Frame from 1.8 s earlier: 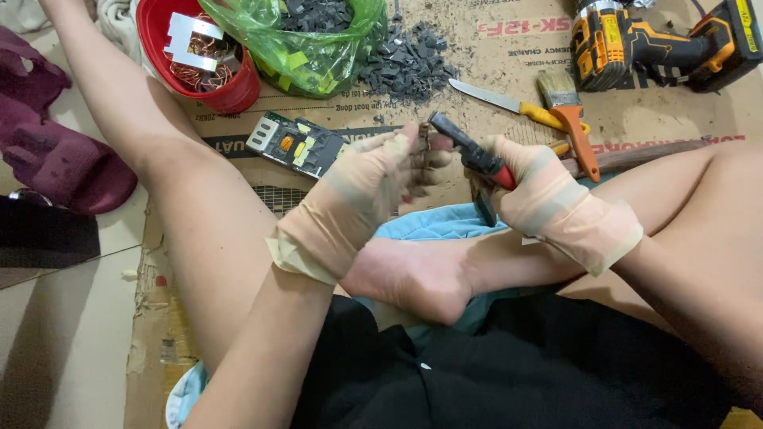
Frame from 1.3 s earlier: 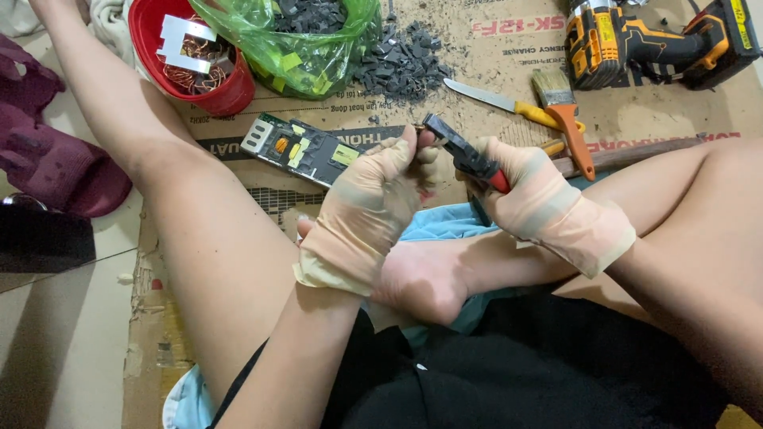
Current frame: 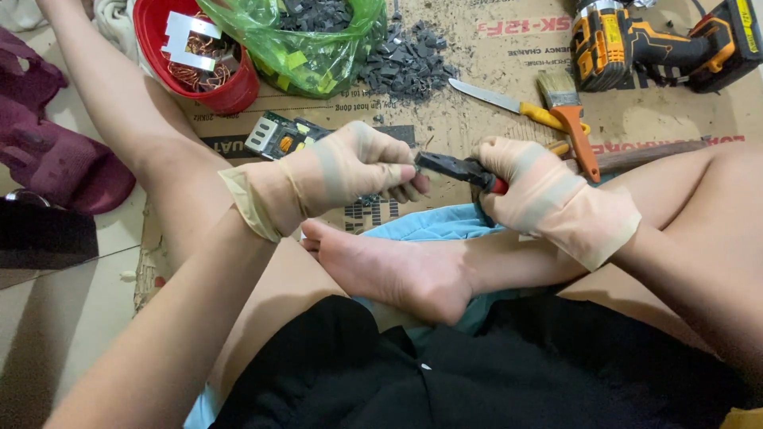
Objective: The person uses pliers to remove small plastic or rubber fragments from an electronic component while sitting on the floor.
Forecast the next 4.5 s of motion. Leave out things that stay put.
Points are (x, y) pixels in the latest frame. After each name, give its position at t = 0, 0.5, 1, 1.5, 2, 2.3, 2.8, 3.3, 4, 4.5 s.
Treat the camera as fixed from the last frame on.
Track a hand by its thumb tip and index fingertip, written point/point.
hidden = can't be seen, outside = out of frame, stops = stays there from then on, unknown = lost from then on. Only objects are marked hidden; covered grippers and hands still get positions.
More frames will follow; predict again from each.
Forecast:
red and black pliers: (470, 174) (464, 169) (464, 206) (488, 145) (466, 168) (468, 180) (470, 180) (468, 179) (484, 177) (471, 168)
small copper wire coil component: (418, 157) (406, 141) (400, 137) (393, 131) (412, 166) (413, 176) (419, 167) (421, 209) (434, 188) (432, 141)
left hand: (412, 164)/(420, 185) (404, 153)/(400, 163) (398, 157)/(396, 153) (389, 131)/(396, 151) (414, 166)/(414, 187) (423, 176)/(417, 194) (420, 169)/(425, 187) (418, 204)/(394, 233) (438, 190)/(427, 211) (429, 151)/(436, 168)
right hand: (495, 191)/(477, 180) (492, 199)/(460, 181) (483, 239)/(470, 230) (497, 186)/(492, 162) (496, 189)/(466, 136) (490, 202)/(476, 176) (496, 205)/(470, 184) (489, 174)/(461, 150) (514, 187)/(481, 173) (493, 201)/(459, 192)

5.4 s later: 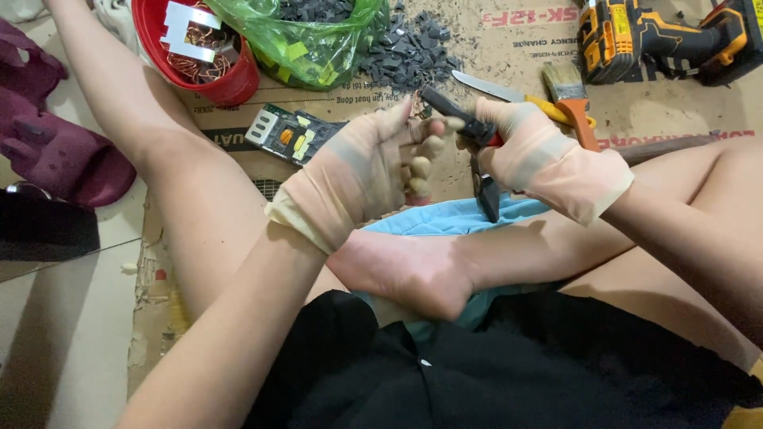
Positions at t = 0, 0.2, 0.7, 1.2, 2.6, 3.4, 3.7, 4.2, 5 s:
red and black pliers: (470, 124) (472, 127) (474, 126) (473, 137) (472, 135) (490, 140) (493, 135) (475, 149) (469, 123)
small copper wire coil component: (420, 110) (425, 116) (416, 137) (416, 149) (424, 100) (440, 135) (444, 134) (431, 118) (426, 109)
left hand: (409, 96)/(440, 126) (415, 102)/(434, 124) (411, 134)/(411, 155) (413, 136)/(413, 164) (427, 104)/(422, 112) (432, 112)/(430, 153) (435, 128)/(430, 162) (418, 111)/(442, 138) (372, 88)/(409, 105)
right hand: (491, 157)/(459, 136) (486, 155)/(461, 127) (501, 128)/(500, 110) (503, 143)/(497, 118) (479, 173)/(460, 158) (512, 159)/(491, 130) (508, 148)/(513, 111) (489, 181)/(469, 174) (478, 158)/(453, 131)

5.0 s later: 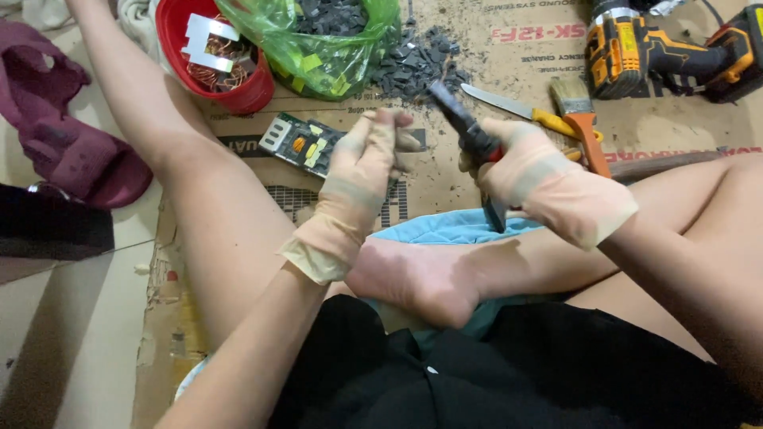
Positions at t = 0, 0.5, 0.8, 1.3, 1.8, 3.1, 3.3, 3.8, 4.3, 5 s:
red and black pliers: (472, 135) (476, 149) (483, 133) (477, 150) (472, 150) (474, 178) (479, 170) (478, 151) (505, 163) (496, 160)
small copper wire coil component: (431, 121) (428, 115) (434, 118) (432, 117) (444, 93) (431, 109) (437, 112) hidden hidden (498, 87)
left hand: (380, 101)/(414, 118) (410, 110)/(422, 140) (418, 123)/(433, 147) (417, 115)/(437, 142) (449, 98)/(434, 86) (423, 118)/(426, 117) (433, 118)/(440, 125) (393, 95)/(406, 102) (441, 94)/(408, 55) (483, 84)/(491, 103)
right hand: (481, 169)/(457, 142) (492, 174)/(469, 157) (503, 159)/(491, 123) (491, 179)/(478, 165) (477, 181)/(457, 168) (488, 212)/(468, 213) (483, 212)/(469, 207) (489, 201)/(460, 175) (505, 204)/(479, 177) (496, 199)/(478, 179)

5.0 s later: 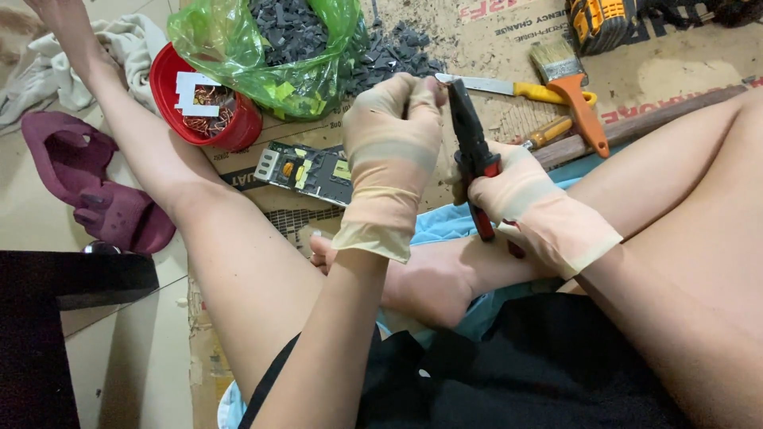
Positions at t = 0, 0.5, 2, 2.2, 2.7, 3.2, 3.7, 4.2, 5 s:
red and black pliers: (473, 150) (448, 127) (498, 146) (492, 160) (425, 178) (394, 166) (309, 176) (369, 140) (369, 140)
small copper wire coil component: (440, 83) (388, 102) hidden hidden hidden hidden hidden hidden hidden
left hand: (422, 84)/(438, 101) (372, 102)/(388, 114) (143, 23)/(160, 45) (234, 109)/(214, 119) (303, 169)/(304, 161) (313, 163)/(316, 158) (304, 174)/(310, 166) (324, 161)/(329, 151) (322, 168)/(326, 155)
right hand: (481, 190)/(459, 173) (485, 140)/(481, 124) (497, 152)/(504, 126) (496, 154)/(499, 133) (489, 155)/(501, 137) (487, 142)/(487, 99) (429, 127)/(426, 97) (454, 103)/(454, 92) (414, 18)/(413, 12)

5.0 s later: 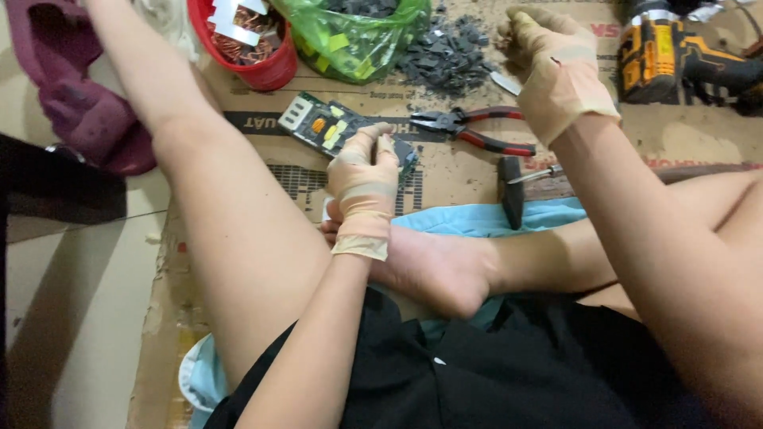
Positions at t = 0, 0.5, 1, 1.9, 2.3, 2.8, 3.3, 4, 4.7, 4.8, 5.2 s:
red and black pliers: (467, 126) (467, 126) (467, 126) (467, 126) (467, 126) (467, 126) (467, 126) (474, 117) (505, 138) (483, 175) (472, 179)
small copper wire coil component: hidden (528, 129) (533, 120) (540, 133) (526, 139) (520, 140) (516, 137) (447, 123) (394, 112) (388, 110) (426, 118)
left hand: (383, 139)/(389, 127) (523, 145)/(532, 101) (526, 134)/(524, 120) (523, 138)/(539, 109) (510, 141)/(535, 121) (512, 138)/(518, 147) (481, 147)/(513, 118) (363, 125)/(378, 138) (367, 113)/(385, 130) (375, 107)/(393, 120) (426, 123)/(430, 116)
right hand: (518, 17)/(516, 12) (543, 111)/(530, 97) (548, 133)/(537, 119) (563, 118)/(577, 164) (552, 132)/(566, 173) (545, 139)/(565, 178) (566, 112)/(517, 148) (481, 126)/(494, 115) (500, 165)/(495, 152) (472, 201)/(473, 197) (461, 215)/(461, 211)

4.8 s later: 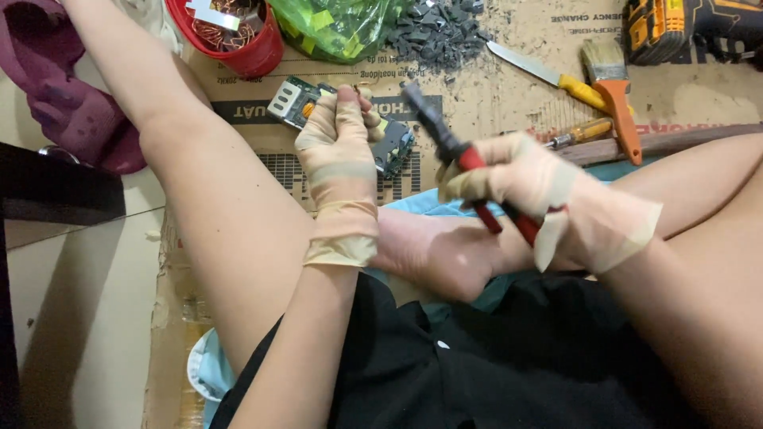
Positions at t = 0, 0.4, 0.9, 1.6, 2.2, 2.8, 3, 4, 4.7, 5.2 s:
red and black pliers: (460, 155) (447, 161) (454, 157) (467, 157) (501, 143) (540, 130) (537, 137) (499, 153) (485, 150) (485, 166)
small copper wire coil component: (356, 91) (391, 97) (418, 101) (429, 116) (436, 139) (489, 97) (480, 95) (440, 95) (431, 102) hidden
left hand: (342, 87)/(363, 100) (392, 102)/(395, 94) (424, 104)/(430, 101) (420, 114)/(439, 128) (437, 124)/(448, 138) (496, 115)/(493, 100) (483, 116)/(479, 101) (427, 106)/(435, 85) (424, 110)/(422, 106) (434, 106)/(433, 124)
right hand: (451, 183)/(453, 178) (439, 198)/(439, 194) (438, 181)/(457, 192) (457, 190)/(448, 173) (511, 159)/(508, 142) (513, 174)/(510, 152) (500, 160)/(485, 140) (481, 186)/(460, 174) (488, 179)/(468, 172) (457, 174)/(463, 192)

